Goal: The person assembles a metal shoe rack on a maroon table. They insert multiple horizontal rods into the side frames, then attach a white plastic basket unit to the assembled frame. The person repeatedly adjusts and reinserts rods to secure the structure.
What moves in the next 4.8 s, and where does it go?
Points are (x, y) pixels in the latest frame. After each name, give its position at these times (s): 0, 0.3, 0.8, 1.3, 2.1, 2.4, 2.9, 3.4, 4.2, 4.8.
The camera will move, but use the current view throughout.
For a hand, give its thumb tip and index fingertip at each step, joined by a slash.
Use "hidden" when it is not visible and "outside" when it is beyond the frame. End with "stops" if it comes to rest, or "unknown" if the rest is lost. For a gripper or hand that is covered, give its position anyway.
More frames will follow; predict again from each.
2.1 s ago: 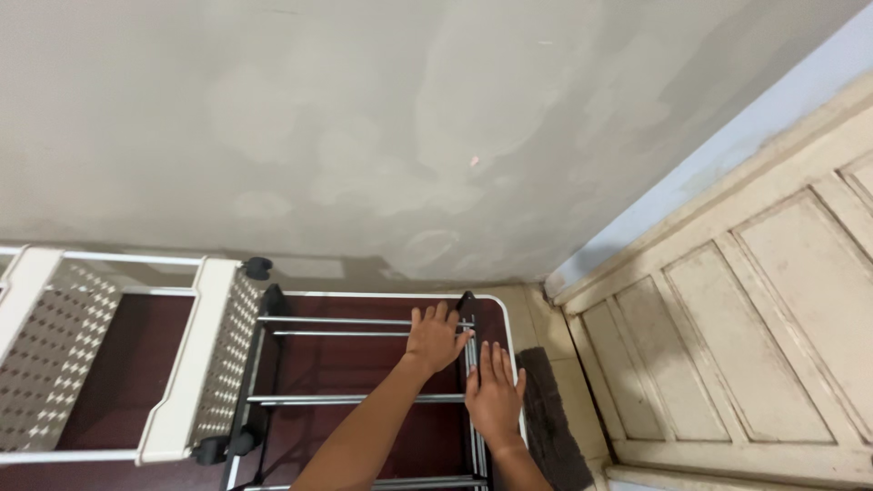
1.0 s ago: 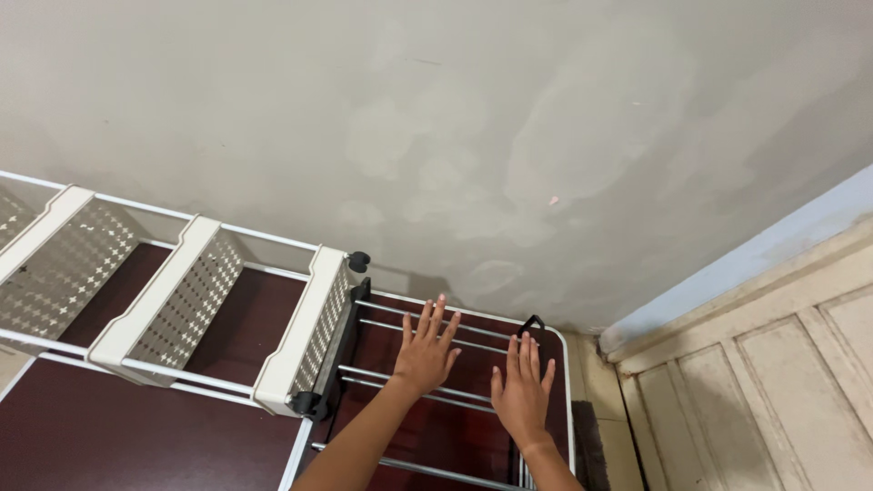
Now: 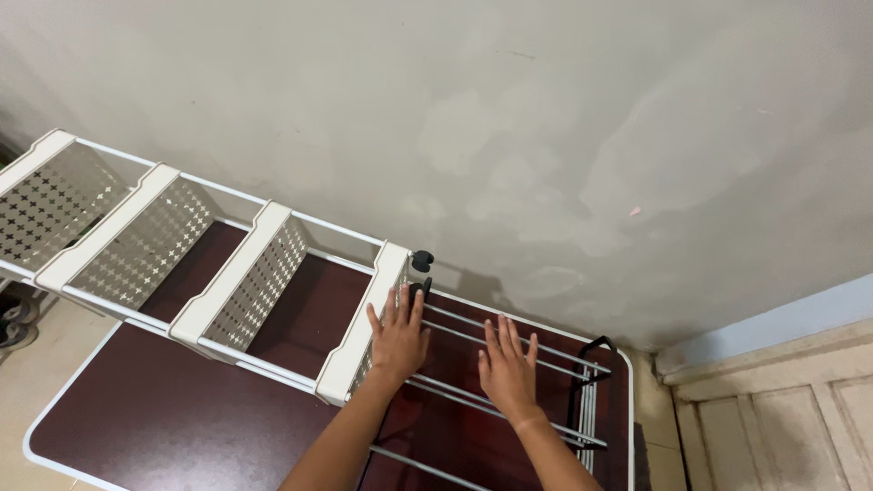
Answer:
black metal shoe rack: (484, 406) (484, 406) (484, 406) (479, 392) (478, 392) (478, 395) (483, 394) (485, 395) (468, 421) (468, 421)
left hand: (427, 332)/(418, 291) (418, 322)/(400, 289) (418, 316)/(402, 307) (410, 307)/(399, 312) (411, 305)/(399, 309) (411, 309)/(399, 310) (418, 309)/(410, 298) (419, 311)/(411, 300) (446, 337)/(442, 295) (481, 408)/(484, 358)
right hand: (482, 353)/(488, 323) (461, 340)/(462, 313) (438, 323)/(434, 300) (446, 317)/(431, 300) (442, 317)/(430, 301) (441, 316)/(430, 300) (444, 313)/(433, 303) (440, 311)/(433, 304) (470, 346)/(478, 315) (522, 408)/(531, 370)

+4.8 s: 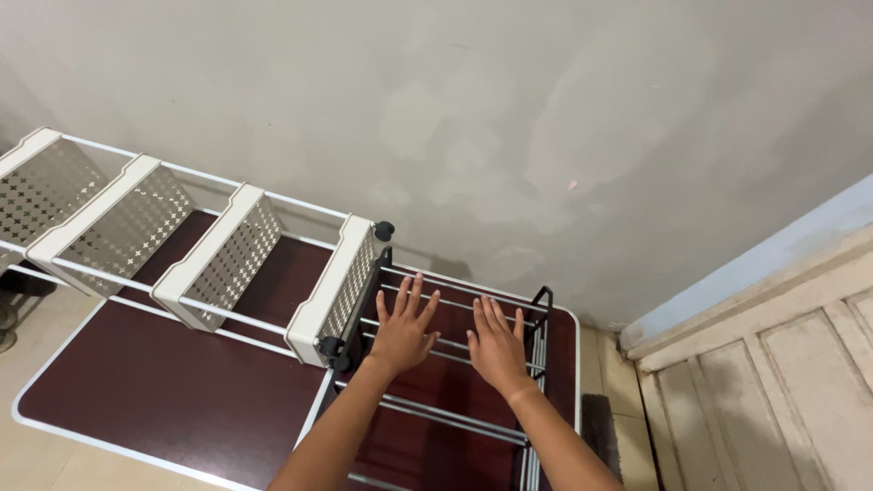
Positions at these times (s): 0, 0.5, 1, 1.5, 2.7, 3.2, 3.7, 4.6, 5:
black metal shoe rack: (443, 379) (443, 379) (443, 379) (434, 378) (452, 368) (455, 354) (457, 334) (476, 339) (458, 354)
left hand: (436, 337)/(436, 292) (449, 385)/(451, 339) (456, 415)/(461, 367) (446, 424)/(452, 375) (493, 459)/(519, 409) (482, 439)/(505, 389) (428, 402)/(445, 372) (399, 390)/(419, 360) (388, 391)/(399, 362)
right hand: (471, 334)/(478, 302) (511, 378)/(521, 343) (541, 407)/(567, 370) (533, 423)/(548, 414) (546, 388)/(552, 382) (509, 358)/(509, 357) (532, 359)/(558, 334) (544, 356)/(552, 331) (504, 363)/(517, 328)

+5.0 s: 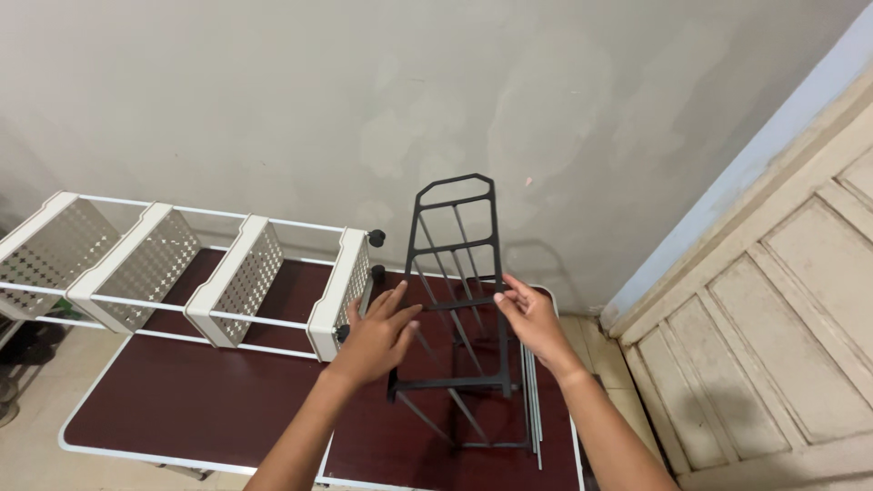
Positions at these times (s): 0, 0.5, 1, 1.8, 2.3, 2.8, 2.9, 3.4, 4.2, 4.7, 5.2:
black metal shoe rack: (461, 314) (446, 332) (450, 340) (456, 354) (449, 356) stops
left hand: (413, 327)/(418, 308) (467, 363)/(433, 303) (429, 359)/(416, 300) (395, 363)/(393, 309) (357, 381)/(368, 339) (351, 386)/(357, 349) (357, 391)/(356, 352) (360, 395)/(356, 354) (437, 405)/(427, 373) (531, 388)/(518, 354) (549, 411)/(535, 372)
right hand: (497, 297)/(502, 275) (446, 303)/(442, 290) (484, 319)/(490, 299) (556, 414)/(565, 398) (543, 415)/(556, 394) (536, 426)/(549, 392) (536, 421)/(540, 383) (533, 419)/(539, 382) (554, 409)/(554, 395) (547, 419)/(550, 409) (540, 413)/(548, 399)

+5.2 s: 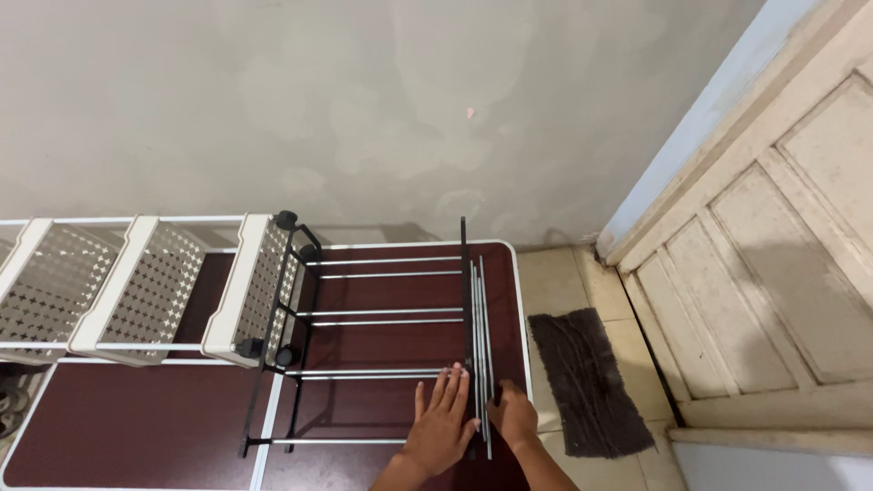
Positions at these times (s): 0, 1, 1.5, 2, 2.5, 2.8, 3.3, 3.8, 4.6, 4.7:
silver metal rod: (486, 349) (462, 323) (375, 389) (311, 440) (321, 446) (334, 448) (343, 446) (349, 434) (354, 441) (355, 443)
left hand: (476, 420)/(462, 372) (474, 430)/(474, 383) (445, 427)/(453, 381) (409, 424)/(425, 395) (405, 437)/(424, 414) (417, 447)/(438, 423) (418, 450)/(442, 427) (425, 447)/(444, 422) (494, 441)/(466, 454) (493, 439)/(469, 457)
right hand: (490, 399)/(501, 380) (533, 382)/(533, 365) (493, 415)/(482, 392) (434, 426)/(432, 407) (458, 459)/(493, 408) (472, 461)/(483, 427) (476, 457)/(485, 433) (476, 456)/(489, 433) (477, 462)/(479, 450) (476, 461)/(477, 448)

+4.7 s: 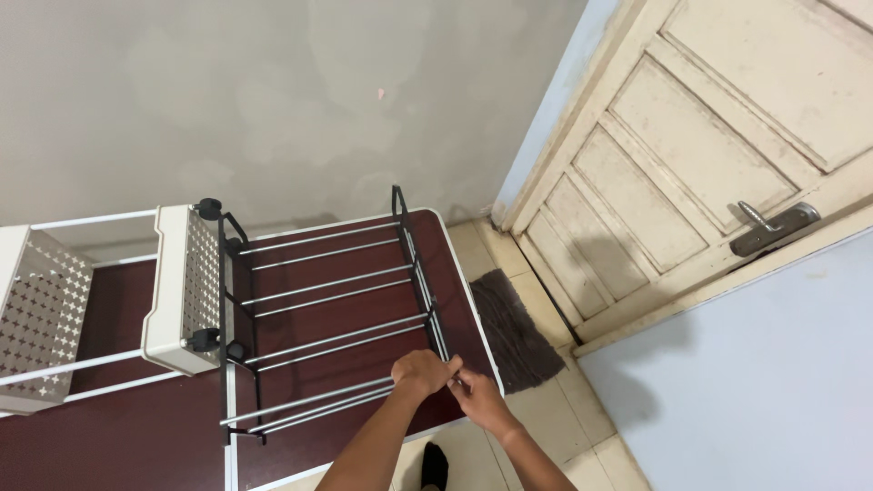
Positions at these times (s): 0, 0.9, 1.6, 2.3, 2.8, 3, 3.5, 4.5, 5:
silver metal rod: (334, 394) (325, 408) (325, 408) (325, 408) (336, 403) (336, 404) (349, 403) (360, 399) (348, 400)
left hand: (458, 358)/(439, 383) (430, 358)/(416, 316) (351, 381)/(331, 341) (263, 433)/(225, 392) (227, 447)/(219, 448) (221, 444)/(222, 451) (224, 449)/(219, 458) (236, 451)/(226, 465) (241, 437)/(224, 403)
right hand: (448, 380)/(445, 372) (428, 379)/(443, 325) (356, 410)/(356, 349) (276, 440)/(266, 390) (261, 432)/(233, 427) (258, 435)/(232, 429) (260, 439)/(239, 430) (250, 443)/(244, 433) (305, 408)/(297, 376)

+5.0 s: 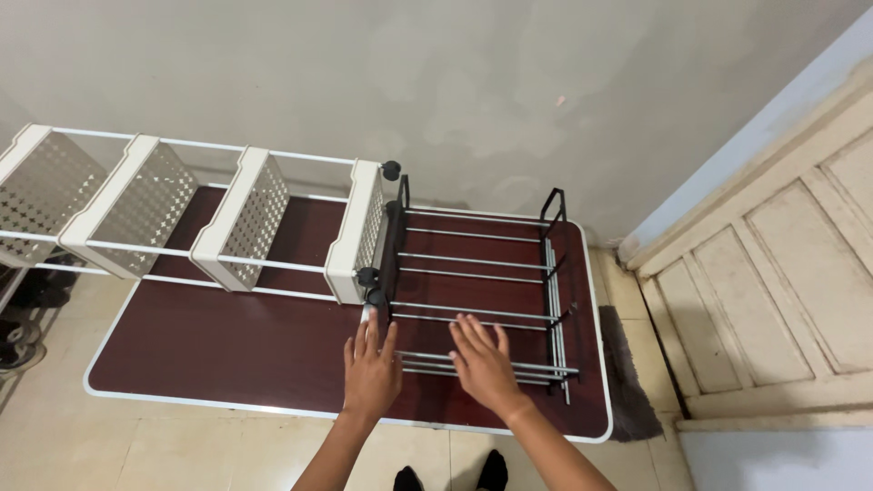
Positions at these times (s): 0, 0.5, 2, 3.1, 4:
silver metal rod: hidden hidden (566, 325) (576, 267) (483, 310)
left hand: (394, 356)/(391, 323) (466, 365)/(465, 325) (579, 348)/(570, 309) (612, 352)/(613, 305) (529, 319)/(545, 293)
right hand: (451, 353)/(452, 324) (523, 350)/(527, 321) (568, 367)/(579, 367) (628, 327)/(627, 314) (574, 320)/(592, 287)

